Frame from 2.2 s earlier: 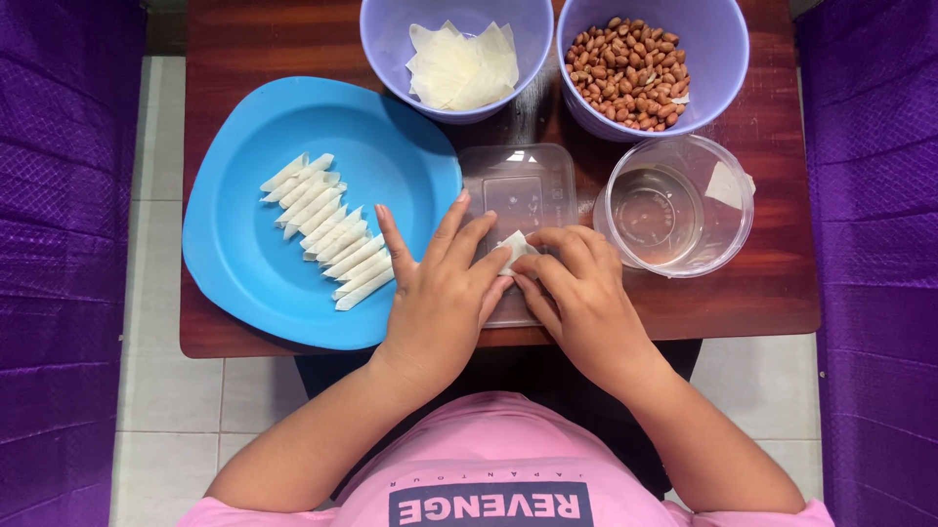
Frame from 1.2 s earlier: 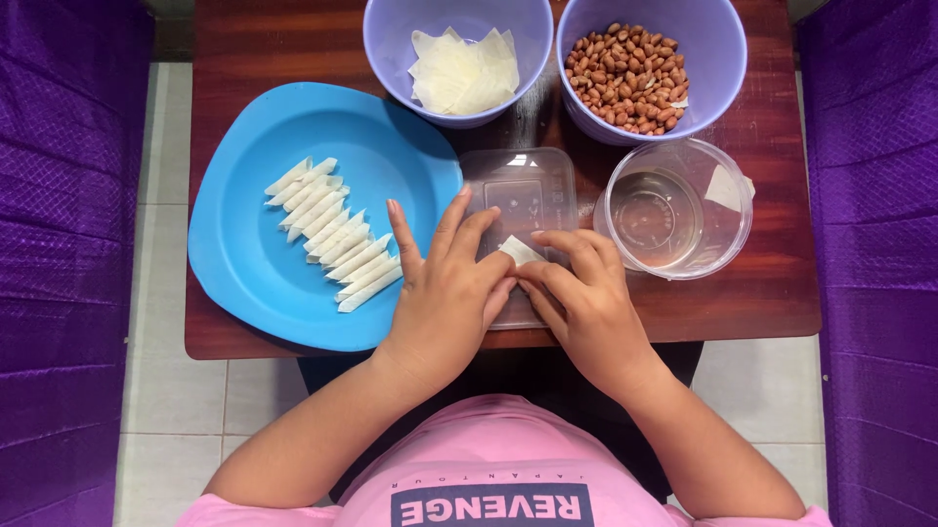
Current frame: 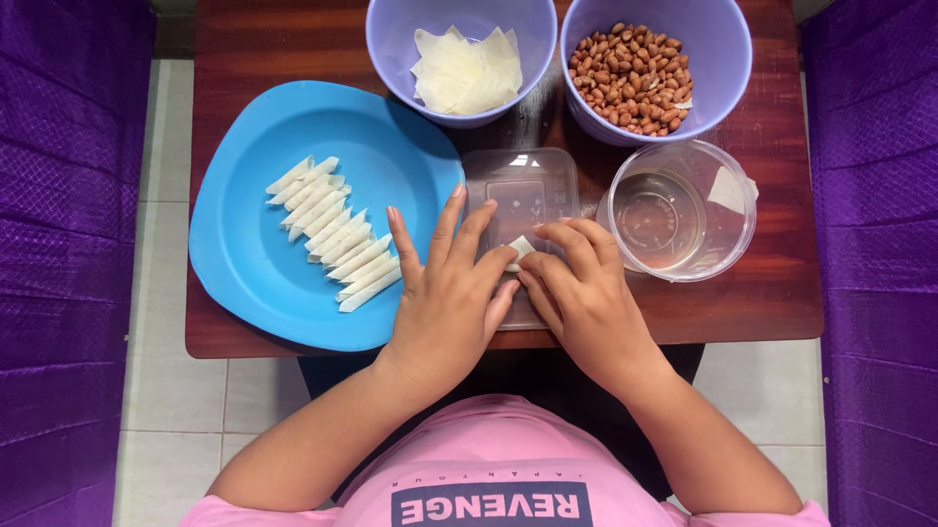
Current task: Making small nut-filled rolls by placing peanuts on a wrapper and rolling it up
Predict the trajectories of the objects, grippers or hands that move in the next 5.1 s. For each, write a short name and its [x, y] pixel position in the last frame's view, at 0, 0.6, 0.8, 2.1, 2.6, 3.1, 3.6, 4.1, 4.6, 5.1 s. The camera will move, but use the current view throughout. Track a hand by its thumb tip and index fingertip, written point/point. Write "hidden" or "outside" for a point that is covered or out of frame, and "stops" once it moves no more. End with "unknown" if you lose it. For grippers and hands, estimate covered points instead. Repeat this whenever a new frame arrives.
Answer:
white wrapper rolled around peanuts: [520, 255] [522, 263] [522, 263] [524, 268] [526, 267] [513, 266] [512, 264] [519, 260] [524, 283] [530, 278]
left hand: [514, 285]/[508, 258] [514, 287]/[513, 272] [518, 287]/[512, 275] [514, 285]/[522, 272] [516, 286]/[522, 271] [522, 290]/[521, 267] [521, 289]/[518, 266] [521, 284]/[520, 264] [514, 289]/[507, 285] [522, 287]/[514, 284]
right hand: [520, 272]/[524, 264] [524, 282]/[523, 273] [527, 282]/[526, 273] [648, 269]/[659, 239] [644, 271]/[651, 268] [548, 290]/[520, 260] [552, 274]/[522, 256] [535, 281]/[528, 261] [532, 293]/[538, 286] [534, 289]/[538, 280]

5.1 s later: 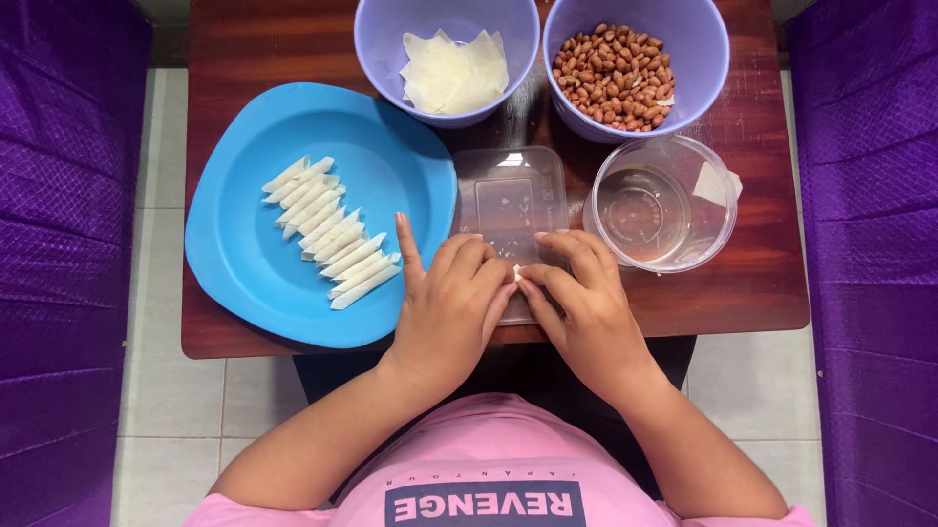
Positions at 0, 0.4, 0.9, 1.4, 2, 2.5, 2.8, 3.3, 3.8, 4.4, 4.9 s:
white wrapper rolled around peanuts: [517, 272] [513, 270] [514, 271] [517, 283] [485, 327] [449, 357] [411, 365] [362, 330] [344, 317] [364, 300] [366, 287]
left hand: [510, 281]/[502, 279] [509, 277]/[503, 267] [513, 272]/[506, 262] [520, 287]/[511, 276] [497, 335]/[495, 337] [455, 361]/[462, 357] [415, 368]/[433, 366] [350, 352]/[345, 317] [328, 321]/[328, 320] [342, 307]/[338, 307] [342, 304]/[338, 294]
right hand: [522, 283]/[525, 274] [522, 277]/[521, 266] [524, 274]/[524, 262] [527, 288]/[527, 279] [507, 340]/[497, 320] [459, 365]/[460, 346] [422, 380]/[416, 358] [358, 335]/[351, 319] [343, 318]/[325, 310] [349, 303]/[352, 298] [360, 306]/[356, 280]

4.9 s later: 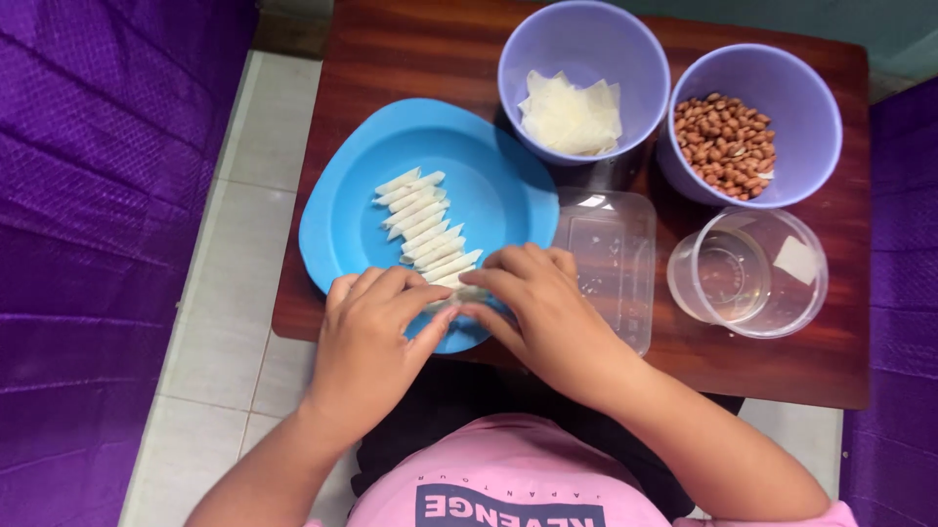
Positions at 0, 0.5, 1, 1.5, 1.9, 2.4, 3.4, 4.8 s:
white square wrapper: hidden hidden [571, 112] [567, 99] [583, 94] [609, 313] [604, 291] [610, 290]
left hand: [450, 312]/[448, 302] [555, 120]/[564, 100] [527, 104]/[546, 115] [545, 109]/[540, 98] [560, 110]/[551, 100] [587, 318]/[559, 314] [586, 330]/[585, 306] [702, 105]/[686, 129]
right hand: [468, 318]/[467, 292] [631, 124]/[618, 115] [597, 123]/[602, 119] [591, 100]/[581, 96] [608, 92]/[591, 79] [632, 331]/[631, 307] [602, 331]/[600, 311] [739, 157]/[750, 151]

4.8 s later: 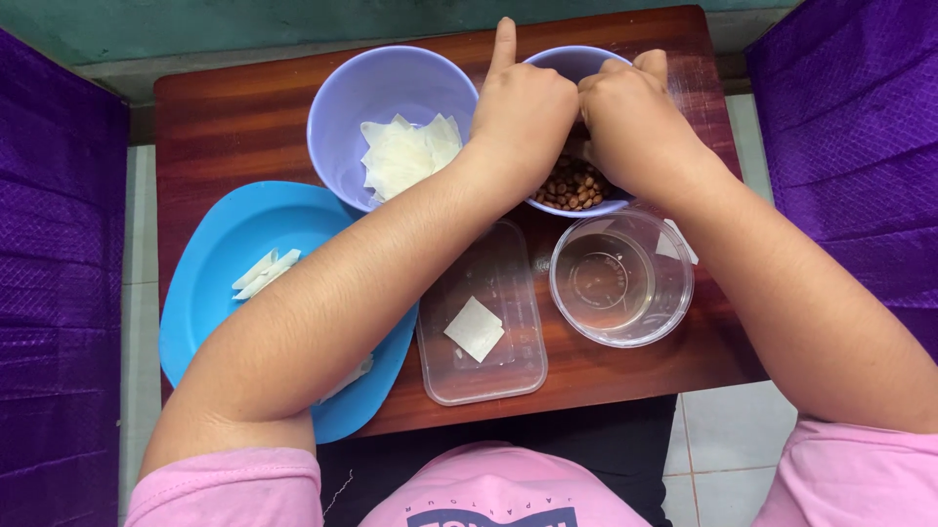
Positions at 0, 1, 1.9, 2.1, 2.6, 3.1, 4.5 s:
left hand: [545, 104]/[541, 130] [537, 129]/[540, 144] [557, 174]/[538, 189] [465, 368]/[464, 353] [462, 363]/[462, 330] [462, 362]/[461, 334] [465, 346]/[459, 341]
right hand: [597, 146]/[601, 140] [582, 141]/[596, 139] [556, 177]/[575, 169] [511, 423]/[503, 394] [470, 351]/[470, 343] [479, 350]/[470, 338] [481, 356]/[471, 340]

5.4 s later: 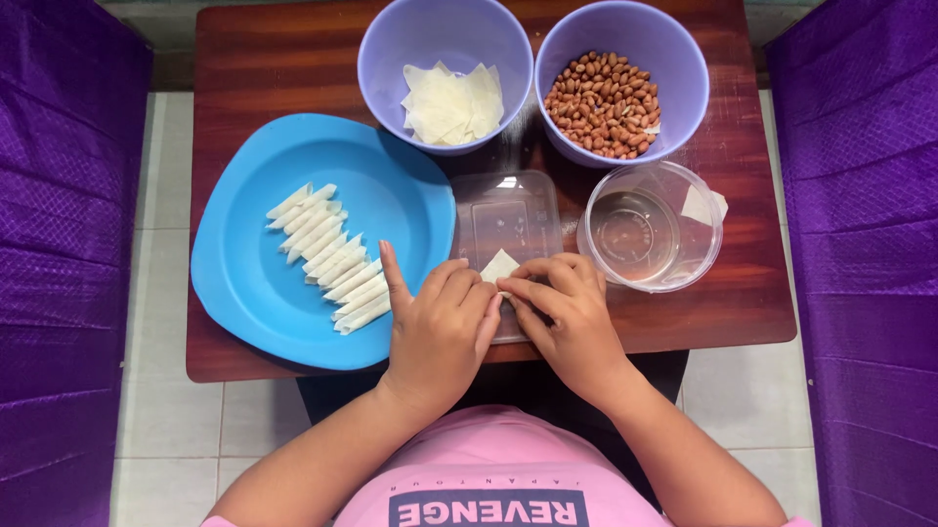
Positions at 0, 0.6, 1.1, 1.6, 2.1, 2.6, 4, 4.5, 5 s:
right hand: [512, 299]/[501, 286] [512, 298]/[499, 289] [512, 294]/[504, 270] [514, 296]/[509, 287] [513, 300]/[510, 294] stops

